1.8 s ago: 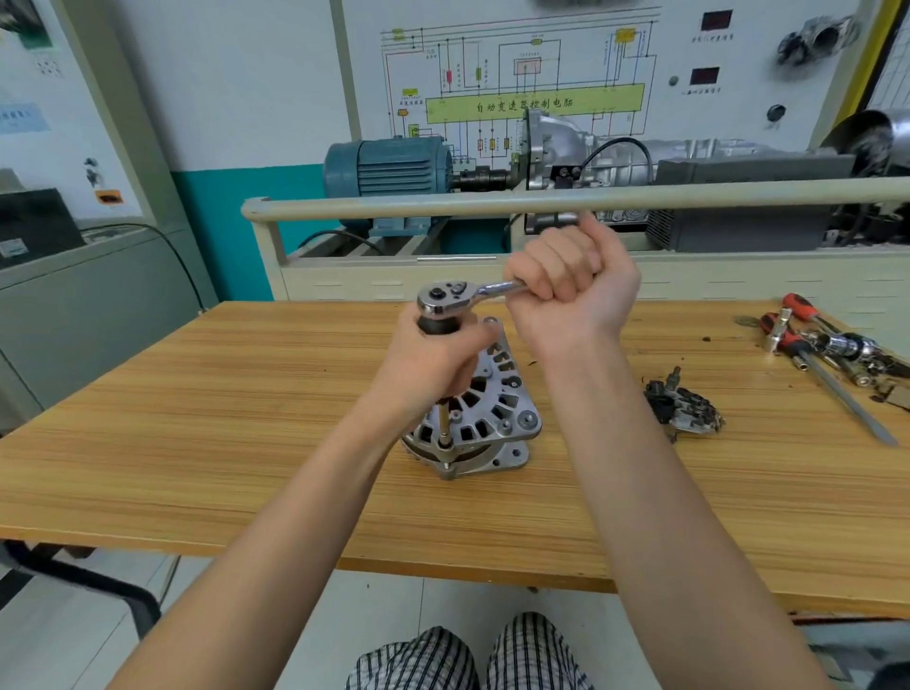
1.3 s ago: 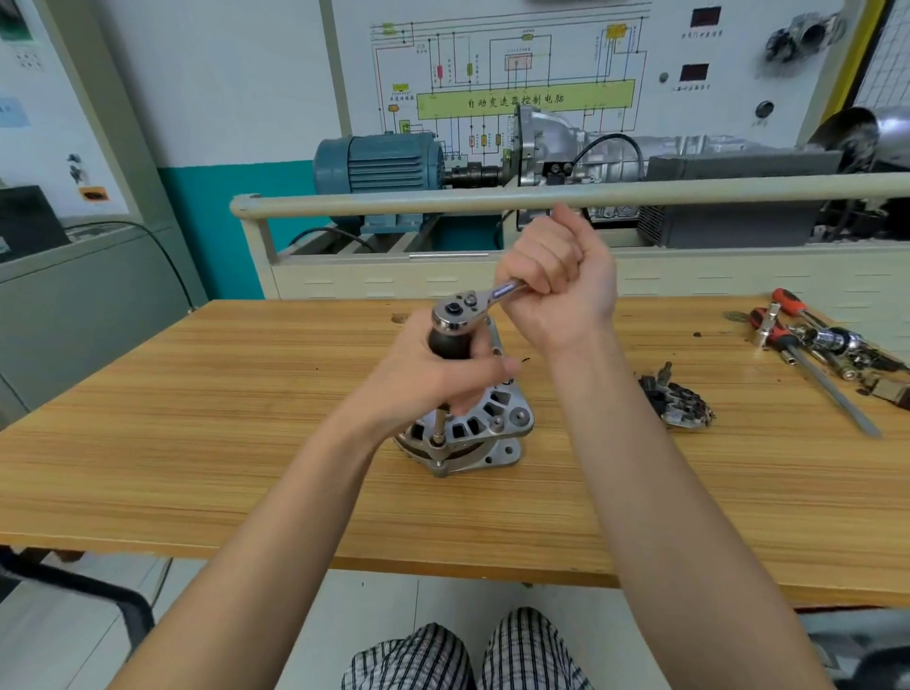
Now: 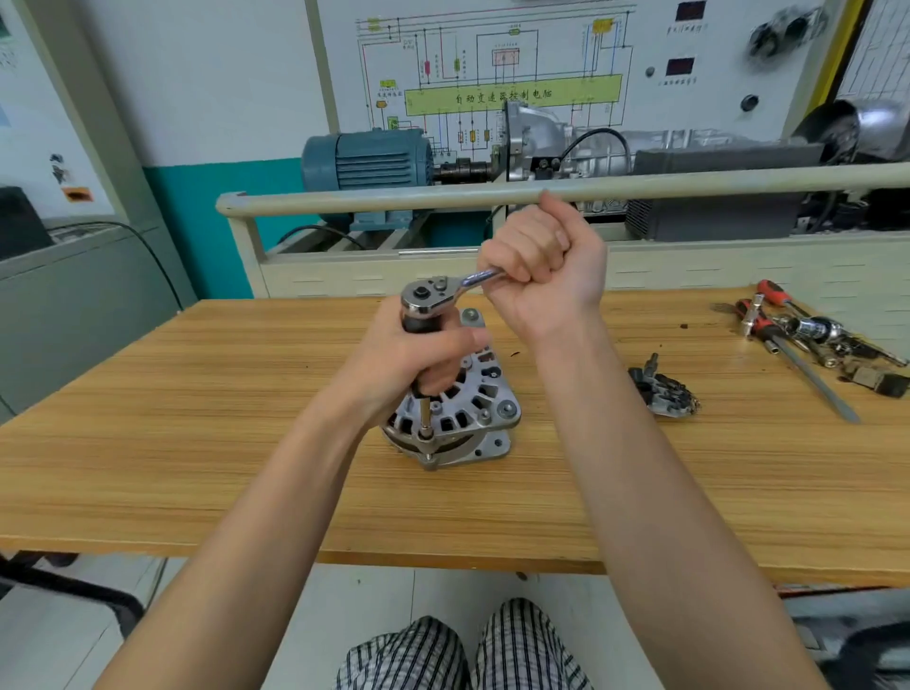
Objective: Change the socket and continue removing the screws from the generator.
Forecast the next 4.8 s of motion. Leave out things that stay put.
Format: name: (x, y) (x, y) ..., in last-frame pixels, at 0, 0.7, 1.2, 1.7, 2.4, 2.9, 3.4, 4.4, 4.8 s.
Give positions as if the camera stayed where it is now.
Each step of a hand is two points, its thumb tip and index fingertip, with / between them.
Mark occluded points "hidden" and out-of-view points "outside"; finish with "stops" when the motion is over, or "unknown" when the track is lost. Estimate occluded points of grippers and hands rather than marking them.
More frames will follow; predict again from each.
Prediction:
red-handled ratchet wrench with socket extension: (445, 290) (447, 295) (439, 303) (427, 306) (422, 295) (413, 309) (426, 297) (450, 299) (417, 295)
left hand: (496, 343)/(446, 363) (499, 344)/(448, 362) (484, 354)/(451, 371) (453, 327)/(437, 338) (469, 335)/(439, 350) (437, 332)/(421, 343) (445, 320)/(431, 330) (495, 353)/(455, 372) (450, 319)/(430, 335)
right hand: (535, 201)/(570, 250) (539, 209)/(568, 258) (559, 222)/(587, 283) (580, 273)/(586, 359) (560, 231)/(579, 307) (561, 293)/(560, 375) (577, 265)/(573, 350) (542, 204)/(576, 256) (560, 237)/(576, 321)

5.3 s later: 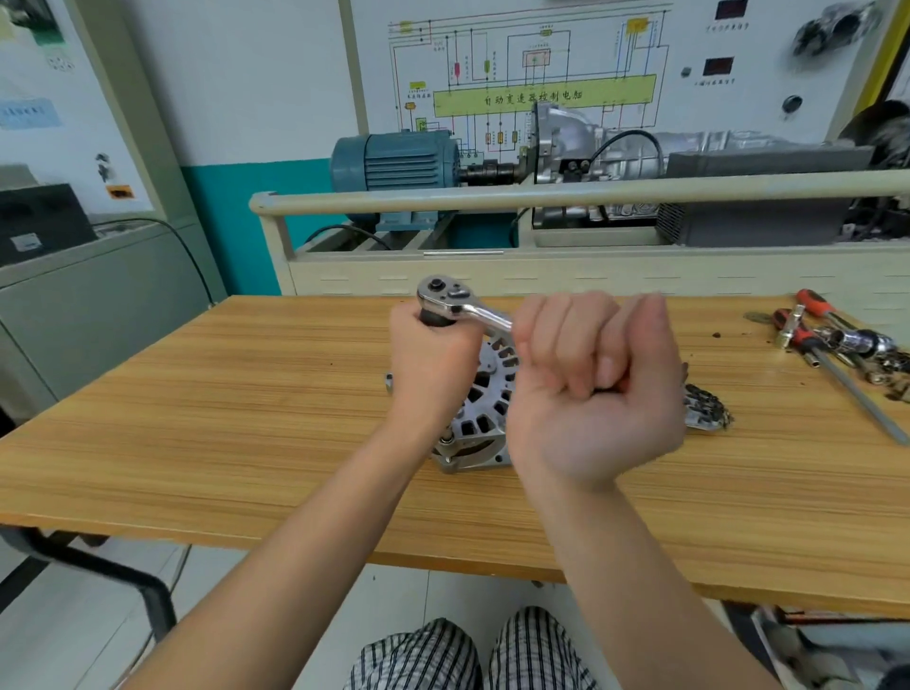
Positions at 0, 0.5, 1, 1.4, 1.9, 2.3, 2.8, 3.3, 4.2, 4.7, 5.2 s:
red-handled ratchet wrench with socket extension: (459, 303) (465, 293) (466, 292) (438, 300) (443, 311) (425, 306) (457, 308) (430, 308) (450, 291) (458, 300) (435, 298)
left hand: (470, 328)/(462, 337) (497, 316)/(465, 343) (523, 346)/(470, 366) (466, 328)/(446, 340) (464, 325)/(443, 348) (434, 327)/(416, 340) (490, 329)/(462, 359) (470, 334)/(444, 348) (501, 333)/(453, 356) (506, 368)/(449, 379) (489, 352)/(450, 369)
right hand: (615, 290)/(613, 377) (603, 229)/(625, 294) (558, 197)/(589, 249) (590, 251)/(597, 343) (594, 270)/(597, 355) (497, 388)/(483, 318) (628, 229)/(631, 327) (597, 239)/(597, 343) (565, 201)/(597, 263) (537, 187)/(576, 246) (551, 195)/(584, 264)

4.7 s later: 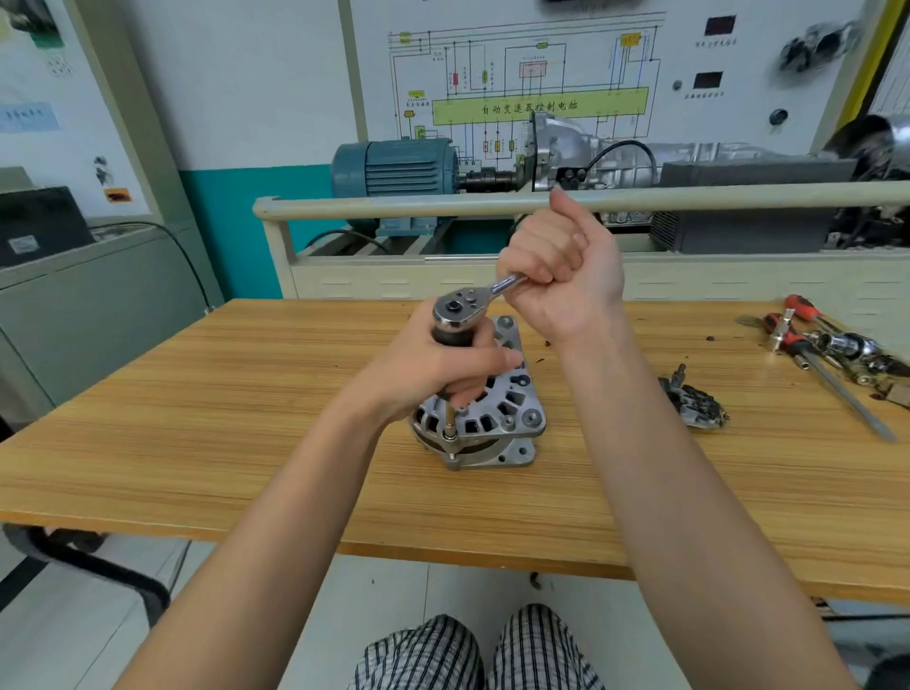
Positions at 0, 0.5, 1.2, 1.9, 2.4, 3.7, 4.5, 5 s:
red-handled ratchet wrench with socket extension: (476, 300) (455, 299) (469, 299) (464, 293) (441, 301) (473, 298) (421, 294) (369, 272)
left hand: (522, 364)/(469, 374) (506, 350)/(469, 365) (511, 367)/(467, 374) (514, 347)/(464, 364) (494, 343)/(454, 360) (513, 361)/(472, 373) (431, 307)/(424, 322) (385, 285)/(369, 302)
right hand: (549, 195)/(588, 250) (563, 203)/(597, 267) (556, 202)/(596, 256) (550, 190)/(587, 250) (565, 204)/(592, 275) (558, 195)/(594, 252) (488, 374)/(482, 283) (424, 433)/(431, 424)

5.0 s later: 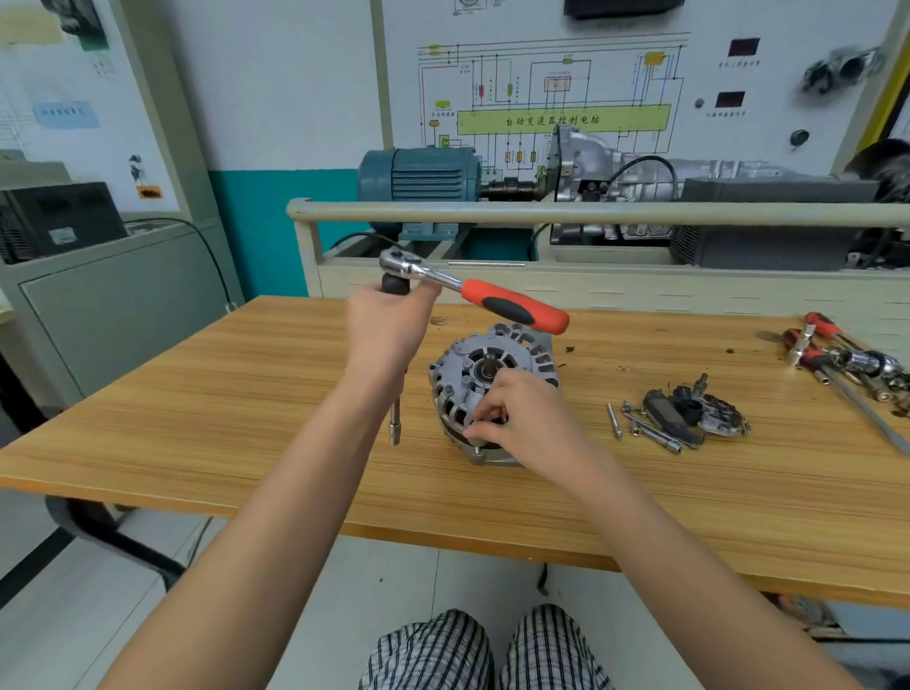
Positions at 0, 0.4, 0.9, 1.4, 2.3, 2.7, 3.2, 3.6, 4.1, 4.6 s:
red-handled ratchet wrench with socket extension: (419, 270) (413, 299) (415, 310) (430, 275) (618, 248) (601, 250) (520, 200) (493, 222) (496, 237) (477, 264)
long steel screw: (481, 431) (477, 432) (473, 434) (494, 367) (645, 414) (645, 417) (645, 417) (645, 417) (645, 417) hidden
left hand: (432, 283)/(419, 298) (426, 312)/(410, 326) (429, 325)/(410, 340) (453, 292)/(430, 304) (622, 277)/(619, 281) (602, 278)/(600, 283) (526, 235)/(522, 242) (504, 249)/(496, 266) (506, 271)/(492, 285) (501, 278)/(502, 307)
right hand: (459, 426)/(465, 419) (477, 413)/(470, 417) (467, 419)/(465, 415) (509, 342)/(503, 338) (659, 430)/(655, 419) (661, 410)/(655, 402) (541, 420)/(543, 364) (459, 432)/(505, 366) (458, 441)/(507, 371) (514, 401)/(517, 344)

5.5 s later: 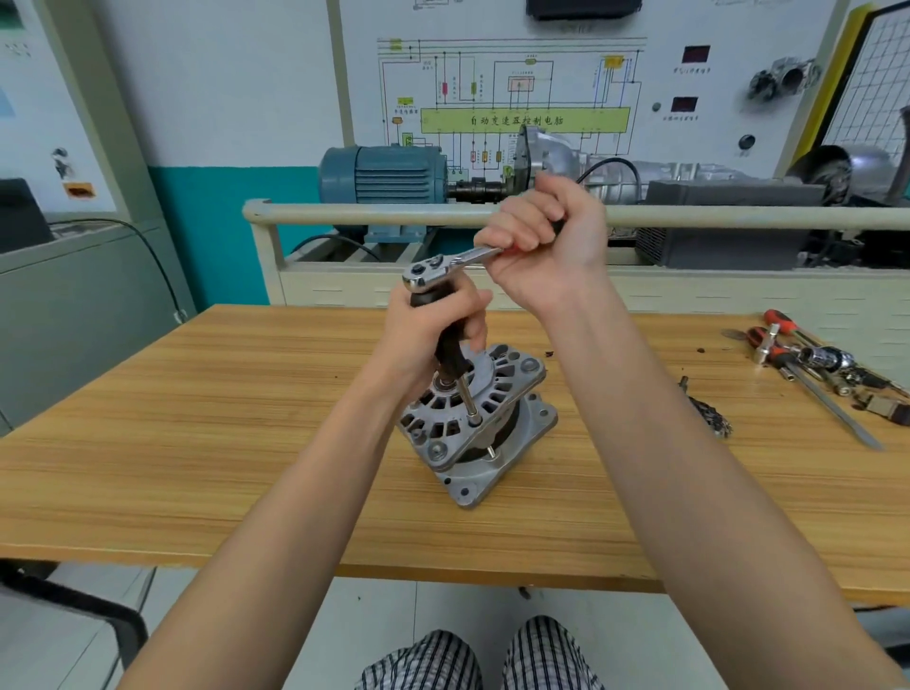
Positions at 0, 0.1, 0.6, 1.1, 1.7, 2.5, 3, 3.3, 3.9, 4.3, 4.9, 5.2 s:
red-handled ratchet wrench with socket extension: (445, 266) (445, 269) (461, 278) (468, 291) (484, 278) (495, 279) (491, 295) (494, 276) (505, 280) (507, 291) (505, 273) (527, 213)
left hand: (490, 299)/(465, 323) (492, 294)/(451, 323) (513, 318)/(480, 333) (487, 308)/(468, 316) (526, 306)/(492, 331) (547, 322)/(522, 341) (505, 304)/(494, 320) (550, 320)/(509, 341) (553, 328)/(523, 350) (507, 310)/(502, 315) (546, 296)/(512, 323) (569, 249)/(530, 282)
right hand: (533, 182)/(563, 221) (539, 184)/(569, 228) (568, 186)/(594, 245) (581, 244)/(591, 323) (554, 180)/(585, 224) (574, 178)/(607, 224) (620, 262)/(629, 332) (546, 172)/(587, 211) (585, 179)/(619, 223) (642, 251)/(650, 322) (611, 175)/(641, 227) (676, 98)/(698, 173)

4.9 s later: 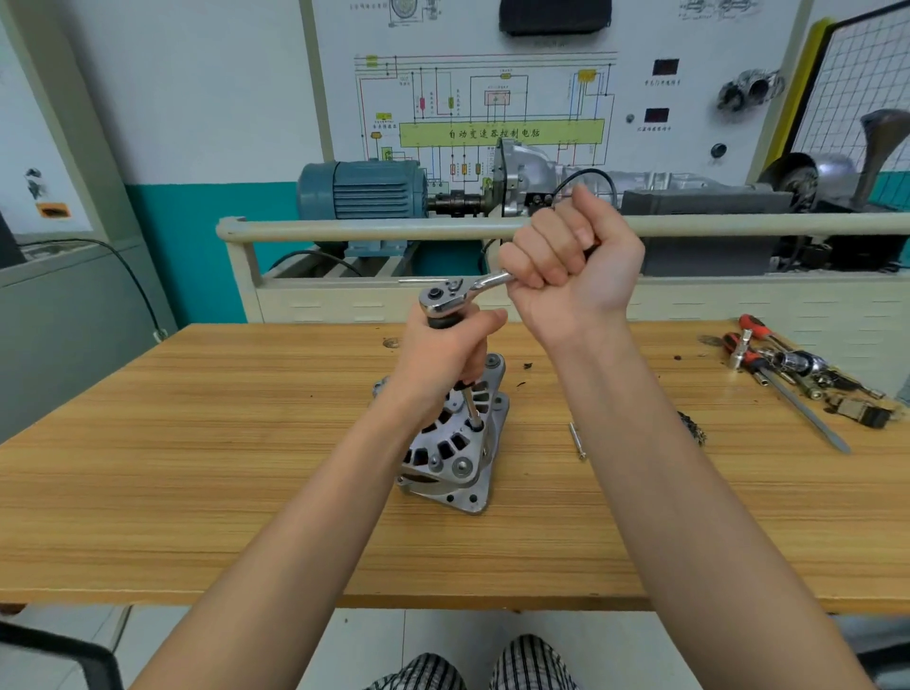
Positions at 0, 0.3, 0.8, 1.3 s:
red-handled ratchet wrench with socket extension: (461, 293) (472, 236) (558, 230) (621, 403)
left hand: (505, 314)/(468, 344) (519, 269)/(477, 305) (567, 289)/(542, 271) (604, 408)/(595, 417)
right hand: (562, 194)/(589, 247) (612, 121)/(634, 195) (667, 222)/(659, 224) (670, 418)/(670, 417)

